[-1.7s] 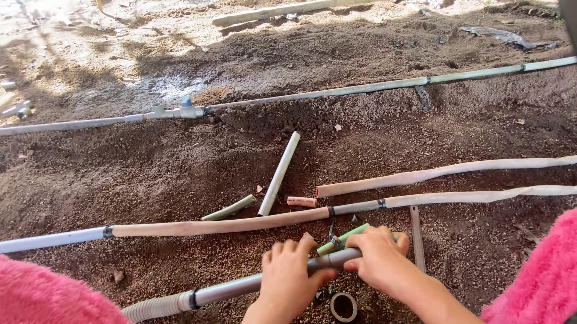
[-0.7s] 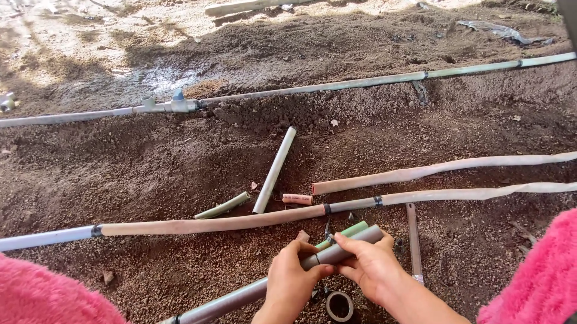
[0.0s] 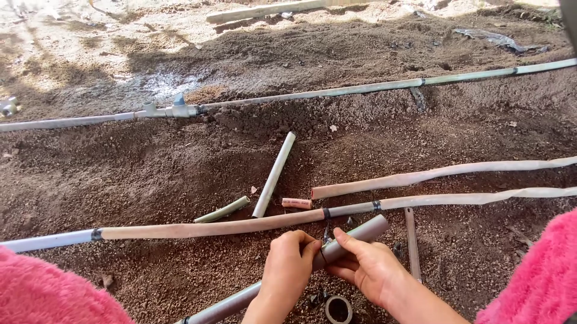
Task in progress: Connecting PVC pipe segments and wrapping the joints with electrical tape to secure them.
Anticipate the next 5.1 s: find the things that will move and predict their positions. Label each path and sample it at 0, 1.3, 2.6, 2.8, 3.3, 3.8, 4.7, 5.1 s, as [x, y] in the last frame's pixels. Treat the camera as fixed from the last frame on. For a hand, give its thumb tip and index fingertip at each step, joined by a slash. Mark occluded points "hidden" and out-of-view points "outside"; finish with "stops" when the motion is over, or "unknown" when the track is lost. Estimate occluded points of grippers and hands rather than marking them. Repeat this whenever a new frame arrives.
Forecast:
grey PVC pipe with corrugated hose: [257, 291] [251, 282] [256, 279] [254, 281] [251, 283] [260, 277] [241, 271] [238, 262]
black electrical tape roll: [338, 310] [332, 308] [320, 247] [321, 248] [327, 252] [331, 240] [321, 228] [319, 235]
left hand: [317, 243]/[315, 250] [301, 239]/[299, 232] [309, 253]/[315, 237] [306, 252]/[326, 237] [326, 244]/[325, 246] [326, 248]/[327, 231] [289, 237]/[286, 225] [280, 233]/[284, 222]
right hand: [335, 230]/[336, 239] [341, 308]/[347, 309] [321, 250]/[317, 253] [322, 252]/[322, 256] [319, 256]/[322, 262] [335, 226]/[324, 236] [327, 229]/[311, 224] [333, 238]/[315, 237]

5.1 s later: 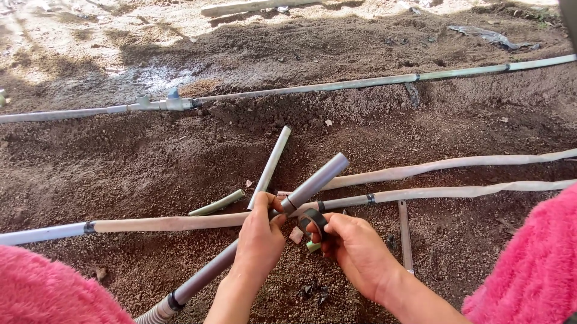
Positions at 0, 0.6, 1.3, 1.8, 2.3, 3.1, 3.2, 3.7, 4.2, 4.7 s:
black electrical tape roll: [313, 224] [310, 226] [316, 225] [321, 225] [313, 218] [319, 204] [318, 198] [319, 198] [322, 197] [320, 207]
left hand: [275, 223]/[279, 213] [283, 229]/[289, 221] [296, 232]/[298, 222] [297, 235]/[298, 226] [297, 235]/[299, 225] [294, 233]/[302, 226] [296, 232]/[302, 225] [296, 231]/[303, 222] stops
right hand: [326, 228]/[309, 226] [326, 228]/[307, 228] [326, 227]/[303, 225] [329, 239]/[312, 224] [326, 213]/[307, 211] [337, 194]/[316, 196] [338, 191]/[315, 190] [341, 201]/[322, 192] [345, 205]/[338, 198] [328, 212]/[319, 207]

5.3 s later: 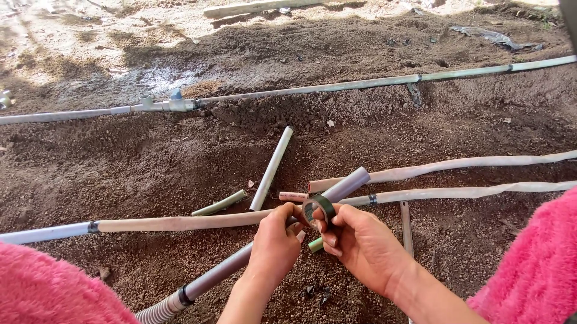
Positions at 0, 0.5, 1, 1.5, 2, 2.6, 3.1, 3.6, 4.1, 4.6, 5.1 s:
grey PVC pipe with corrugated hose: [245, 255] [243, 253] [241, 253] [242, 254] [241, 254] [245, 263] [248, 258] [249, 257] [251, 255] [244, 281] [245, 271]
black electrical tape roll: [319, 212] [319, 220] [329, 223] [325, 227] [330, 235] [325, 240] [322, 236] [319, 239] [316, 234] [347, 244] [319, 236]
left hand: [297, 235]/[304, 224] [299, 233]/[304, 221] [298, 236]/[303, 224] [298, 234]/[305, 225] [297, 235]/[305, 225] [320, 244]/[314, 235] [314, 240]/[312, 233] [314, 234]/[313, 233] [296, 227]/[305, 226] [313, 211]/[323, 223] [312, 222]/[314, 215]
right hand: [331, 220]/[316, 215] [331, 220]/[307, 216] [335, 239]/[319, 218] [330, 232]/[315, 224] [337, 249]/[322, 236] [321, 251]/[322, 252] [319, 247]/[308, 250] [318, 247]/[302, 243] [313, 250]/[305, 249] [346, 249]/[334, 241] [319, 249]/[310, 240]

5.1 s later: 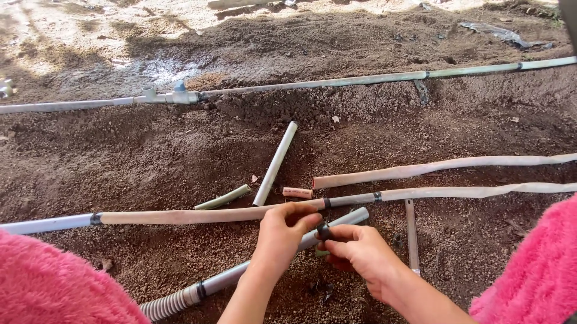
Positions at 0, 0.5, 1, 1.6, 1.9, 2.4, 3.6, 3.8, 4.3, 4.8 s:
black electrical tape roll: [324, 232] [323, 235] [321, 241] [343, 248] [321, 223] [327, 207] [326, 199] stops
left hand: [317, 218]/[319, 211] [326, 224]/[317, 206] [315, 228]/[312, 224] [310, 229]/[310, 227] [299, 213]/[306, 207] [330, 207]/[324, 195] [324, 198]/[317, 194] [322, 197]/[317, 192] [317, 199]/[313, 201] [312, 196]/[309, 198]
right hand: [323, 246]/[314, 237] [322, 247]/[314, 237] [320, 255]/[310, 244] [338, 247]/[333, 259] [323, 230]/[316, 226] [330, 215]/[324, 204] [329, 212]/[327, 197] [326, 214]/[325, 197] [325, 219]/[320, 203] [319, 215]/[315, 201]

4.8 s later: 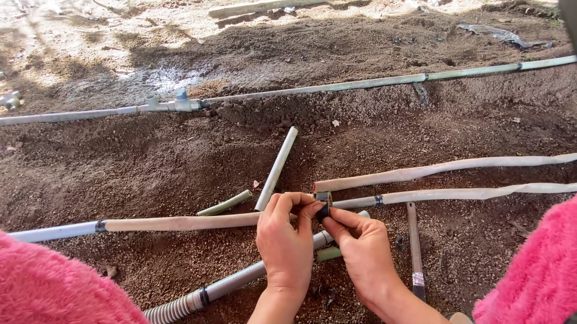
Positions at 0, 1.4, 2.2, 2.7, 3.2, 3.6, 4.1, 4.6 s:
black electrical tape roll: [324, 204] [325, 218] [323, 214] [327, 211] [327, 217] [329, 215] [325, 206] [332, 216]
left hand: [314, 202]/[311, 205] [308, 215]/[310, 218] [321, 215]/[312, 204] [314, 220]/[315, 213] [302, 223]/[311, 217] [316, 210]/[317, 214] [323, 206]/[316, 206] [313, 218]/[317, 227]
right hand: [322, 221]/[317, 207] [330, 233]/[320, 219] [328, 224]/[320, 216] [336, 229]/[323, 216] [335, 234]/[320, 218] [334, 225]/[325, 216] [328, 221]/[321, 208] [341, 236]/[320, 218]

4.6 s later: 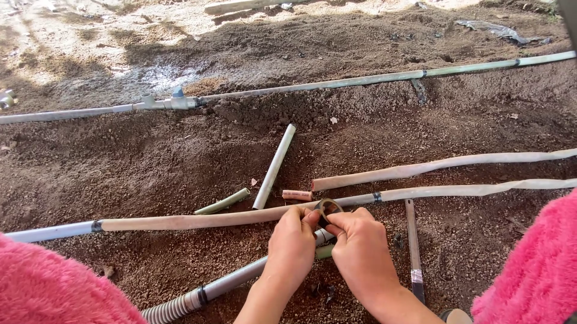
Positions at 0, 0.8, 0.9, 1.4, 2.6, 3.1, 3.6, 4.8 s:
grey PVC pipe with corrugated hose: [251, 271] [251, 271] [251, 271] [251, 271] [251, 271] [257, 264] [260, 256] [258, 259]
black electrical tape roll: [329, 213] [323, 204] [322, 203] [322, 214] [321, 235] [337, 267] [349, 263] [336, 241]
left hand: [310, 215]/[314, 224] [325, 202]/[317, 189] [320, 203]/[313, 193] [311, 210]/[311, 210] [317, 219]/[315, 219] [306, 245]/[289, 230] [289, 247]/[303, 229] [314, 231]/[316, 217]
right hand: [338, 233]/[317, 215] [317, 215]/[307, 209] [317, 217]/[308, 208] [317, 230]/[313, 227] [320, 241]/[310, 236] [328, 251]/[323, 259] [343, 241]/[335, 250] [332, 223]/[332, 219]

